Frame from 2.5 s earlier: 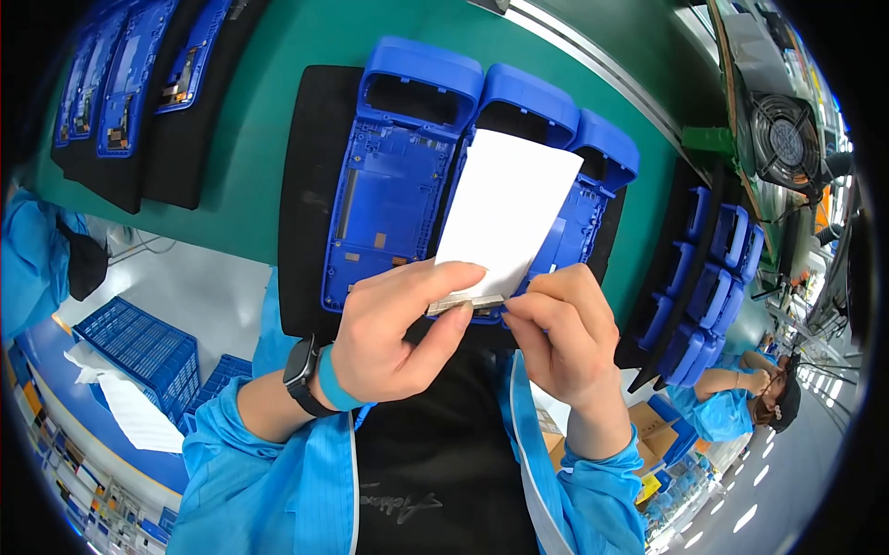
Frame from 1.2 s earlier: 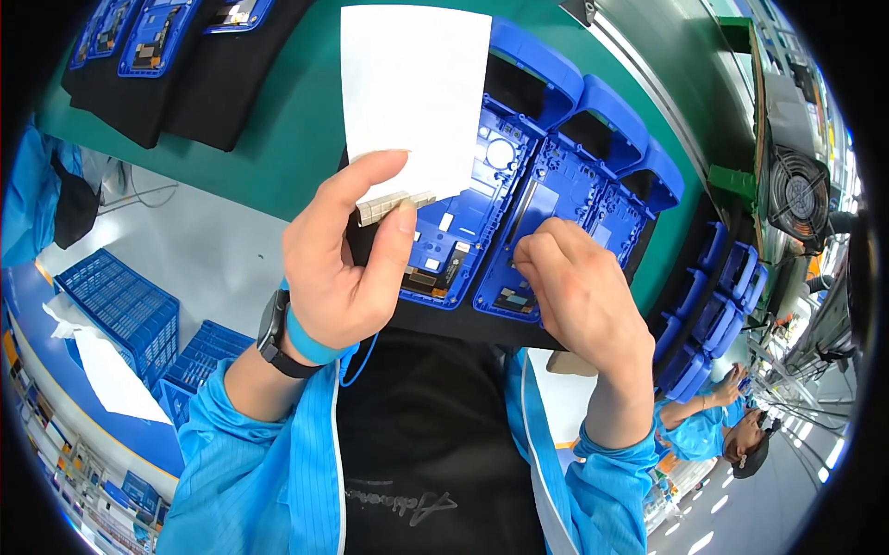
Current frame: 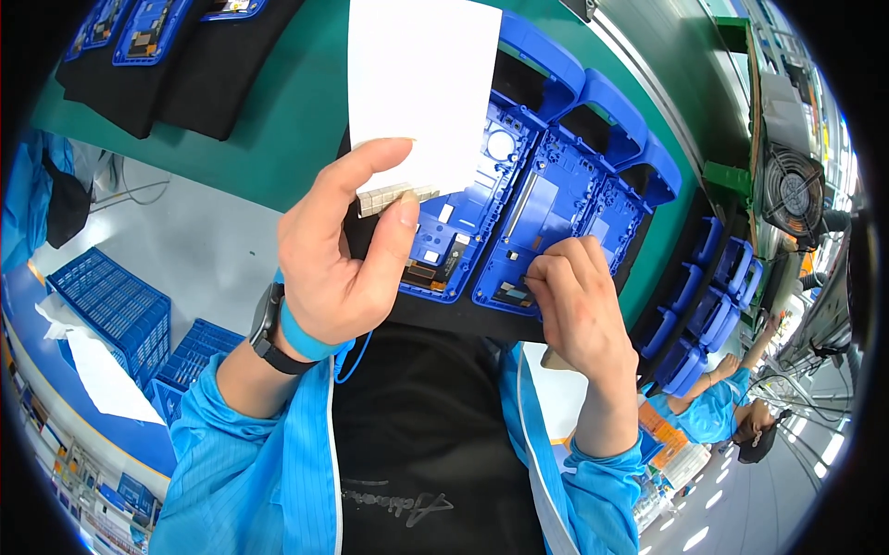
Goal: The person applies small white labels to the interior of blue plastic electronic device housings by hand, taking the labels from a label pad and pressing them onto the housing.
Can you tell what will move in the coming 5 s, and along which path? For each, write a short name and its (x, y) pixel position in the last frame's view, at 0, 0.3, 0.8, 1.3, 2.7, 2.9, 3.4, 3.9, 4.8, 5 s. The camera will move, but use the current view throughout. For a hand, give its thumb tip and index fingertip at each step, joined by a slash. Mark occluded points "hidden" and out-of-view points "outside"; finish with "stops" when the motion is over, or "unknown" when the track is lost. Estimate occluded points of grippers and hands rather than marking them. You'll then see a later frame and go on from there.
white label pad: (420, 100) (422, 97) (507, 173) (465, 171) (317, 83) (310, 86) (310, 88) (311, 92) (350, 165) (368, 168)
small label: hidden hidden hidden (465, 268) (433, 228) (432, 229) (432, 229) (432, 229) hidden hidden
left hand: (402, 206)/(400, 148) (402, 210)/(400, 150) (447, 280)/(466, 224) (440, 278)/(454, 214) (309, 181)/(305, 142) (306, 181)/(301, 142) (306, 178)/(301, 137) (309, 180)/(304, 139) (326, 203)/(339, 147) (336, 195)/(354, 157)
right hand: (539, 283)/(538, 276) (537, 282)/(537, 275) (503, 280)/(517, 269) (481, 273)/(485, 267) (450, 229)/(450, 222) (462, 238)/(461, 234) (462, 256)/(462, 250) (464, 265)/(466, 252) (574, 291)/(613, 269) (593, 273)/(628, 247)

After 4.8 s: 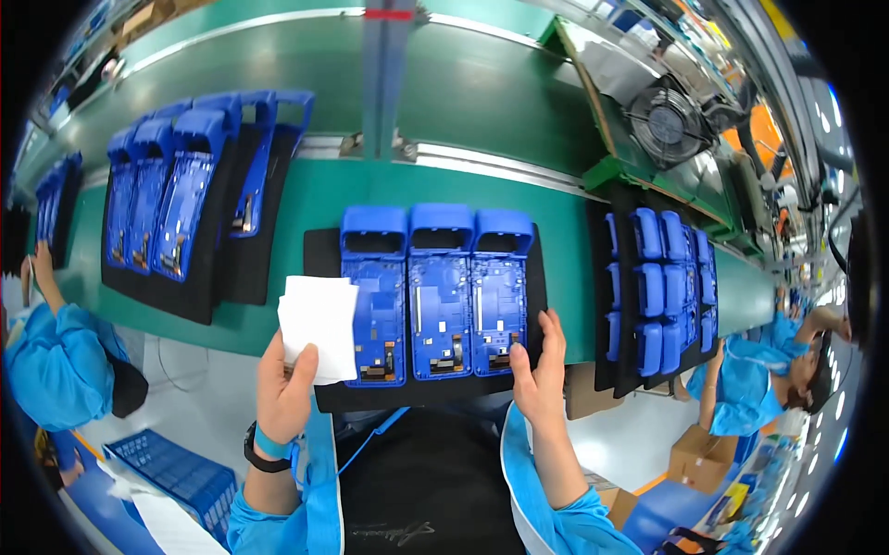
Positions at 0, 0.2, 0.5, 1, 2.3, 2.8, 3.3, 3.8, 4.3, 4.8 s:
white label pad: (318, 327) (331, 326) (361, 386) (451, 447) (354, 306) (737, 255) (728, 271) (748, 275) (410, 257) (201, 346)
black foam tray with three blue housings: (433, 308) (437, 303) (441, 307) (489, 304) (562, 311) (726, 299) (720, 308) (694, 307) (718, 292) (718, 292)
left hand: (311, 350)/(310, 320) (317, 346)/(322, 322) (347, 398)/(355, 377) (426, 451)/(440, 436) (350, 320)/(415, 268) (736, 255)/(734, 251) (728, 261)/(724, 259) (746, 270)/(739, 276) (391, 280)/(404, 261) (196, 369)/(195, 346)
right hand: (513, 348)/(545, 315) (521, 327)/(549, 292) (511, 380)/(522, 387) (466, 401)/(458, 390) (617, 429)/(622, 388) (728, 368)/(742, 346) (721, 353)/(739, 351) (703, 352)/(712, 353) (626, 357)/(629, 343) (253, 208)/(271, 218)

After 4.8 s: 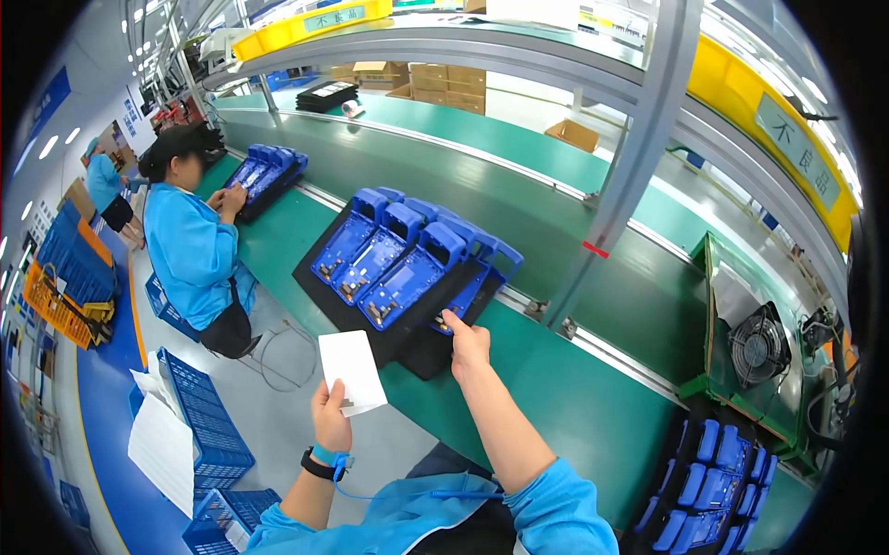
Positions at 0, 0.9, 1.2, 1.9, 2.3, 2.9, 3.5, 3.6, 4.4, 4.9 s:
white label pad: (351, 372) (304, 359) (328, 422) (512, 455) (573, 433) (594, 439) (581, 422) (558, 401) (550, 415) (554, 413)
stack of black foam trays with blue housings: (400, 275) (394, 311) (421, 364) (544, 421) stops
left hand: (338, 382)/(345, 369) (290, 369)/(298, 355) (312, 428)/(320, 412) (488, 458)/(508, 451) (551, 438)/(566, 437) (566, 456)/(572, 463) (558, 431)/(561, 440) (536, 414)/(547, 423) (525, 431)/(531, 436) (527, 430)/(530, 438)
right hand: (444, 309)/(448, 322) (405, 366)/(416, 365) (454, 427)/(463, 423) (612, 475)/(617, 467) (606, 481)/(622, 470) (556, 479)/(568, 471) (584, 485)/(587, 483) (593, 485)/(595, 484) (577, 489)/(577, 484) (576, 488)/(576, 483)

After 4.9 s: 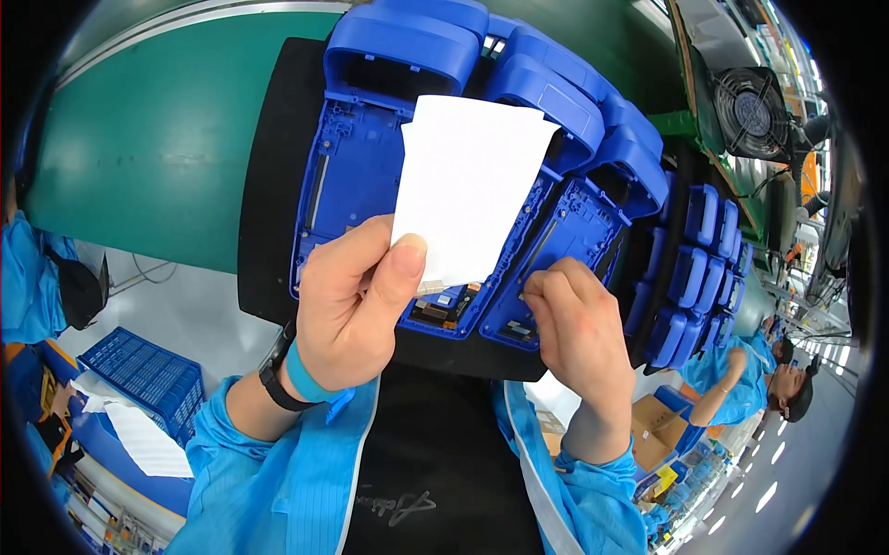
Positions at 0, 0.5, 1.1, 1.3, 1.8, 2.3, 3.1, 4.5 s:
white label pad: (468, 189) (468, 187) (469, 182) (467, 182) (524, 215) (513, 222) (251, 158) (226, 164)
small label: hidden hidden hidden hidden hidden hidden (445, 279) (462, 292)
left hand: (417, 250)/(432, 250) (417, 255)/(437, 242) (416, 254)/(438, 236) (416, 253)/(440, 240) (466, 267)/(475, 269) (465, 277)/(476, 275) (209, 241)/(236, 194) (195, 241)/(210, 196)
right hand: (537, 298)/(537, 293) (551, 306)/(553, 305) (544, 318)/(545, 316) (545, 325)/(548, 321) (495, 329)/(507, 327) (467, 323)/(478, 318) (461, 285)/(461, 279) (478, 297)/(475, 292)

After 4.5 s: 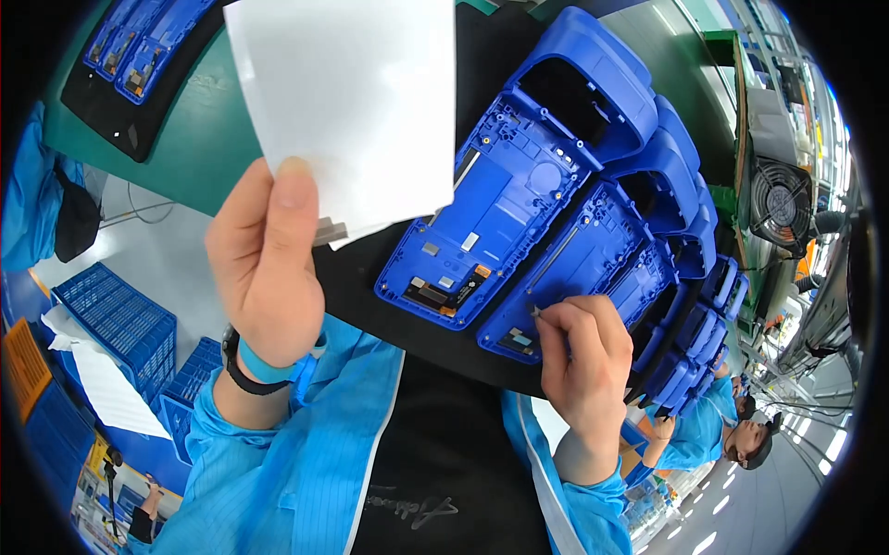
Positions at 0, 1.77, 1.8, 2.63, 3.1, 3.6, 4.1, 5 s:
white label pad: (350, 111) (589, 270) (590, 247) (566, 211) (562, 199) (577, 246) (587, 260) (529, 196)
small label: hidden hidden hidden hidden hidden hidden (538, 348) (570, 321)
left hand: (279, 197)/(308, 143) (492, 324)/(510, 305) (488, 316)/(505, 293) (494, 311)/(501, 278) (492, 316)/(499, 284) (521, 349)/(524, 321) (527, 360)/(537, 321) (490, 349)/(515, 281)
right hand: (545, 319)/(552, 316) (547, 338)/(557, 335) (545, 335)/(553, 331) (543, 334)/(547, 328) (538, 358)/(544, 338) (535, 371)/(558, 362) (533, 360)/(554, 348) (574, 319)/(590, 327)

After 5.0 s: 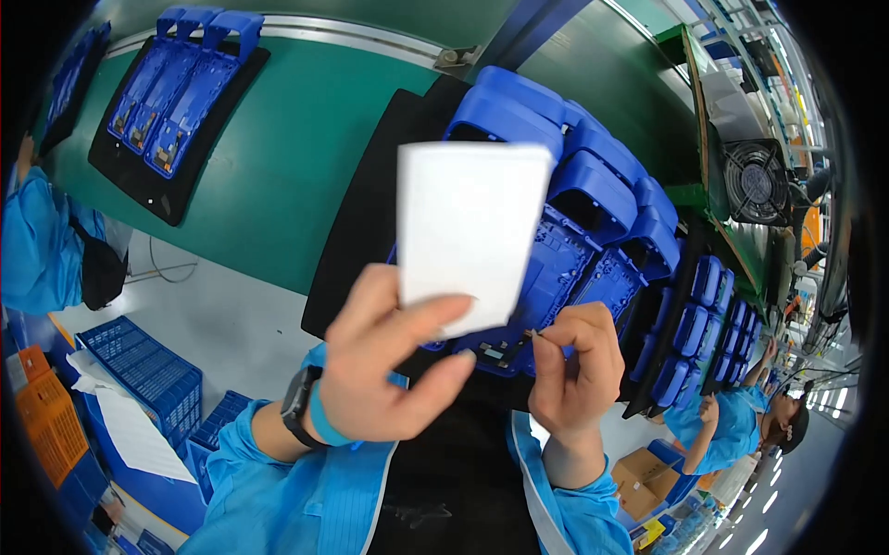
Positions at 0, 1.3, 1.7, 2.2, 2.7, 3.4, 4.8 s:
white label pad: (465, 233) (329, 200) (304, 188) (396, 231) (494, 253) (467, 258) (288, 205)
small label: (531, 333) (505, 329) hidden hidden hidden hidden hidden
small label: hidden hidden hidden hidden hidden (451, 347) (433, 289)
left hand: (453, 359)/(460, 299) (336, 305)/(336, 258) (330, 287)/(311, 227) (385, 336)/(385, 281) (432, 357)/(471, 311) (435, 359)/(462, 294) (344, 304)/(293, 218)
right hand: (536, 331)/(548, 335) (518, 333)/(515, 323) (502, 377)/(510, 334) (496, 375)/(519, 358) (457, 356)/(456, 344) (472, 344)/(466, 345) (445, 286)/(443, 283)

